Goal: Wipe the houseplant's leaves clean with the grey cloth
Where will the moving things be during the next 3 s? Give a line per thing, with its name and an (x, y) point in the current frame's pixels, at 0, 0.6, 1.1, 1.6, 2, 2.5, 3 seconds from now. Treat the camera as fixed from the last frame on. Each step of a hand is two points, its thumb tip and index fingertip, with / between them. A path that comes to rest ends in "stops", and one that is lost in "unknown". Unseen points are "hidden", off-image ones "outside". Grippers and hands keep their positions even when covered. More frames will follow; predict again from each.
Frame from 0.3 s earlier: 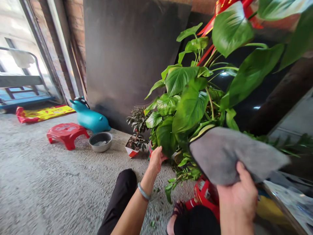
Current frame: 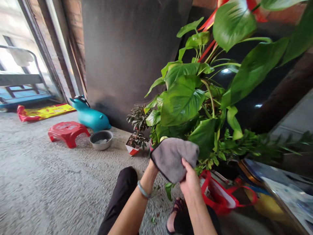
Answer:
grey cloth with yellow edge: (174, 158) (175, 159) (259, 153) outside (272, 203) (226, 179) hidden
right hand: (181, 155)/(182, 155) (184, 158)/(184, 156) (253, 160)/(252, 155) outside (277, 200)/(277, 197) (237, 177)/(235, 176) unknown

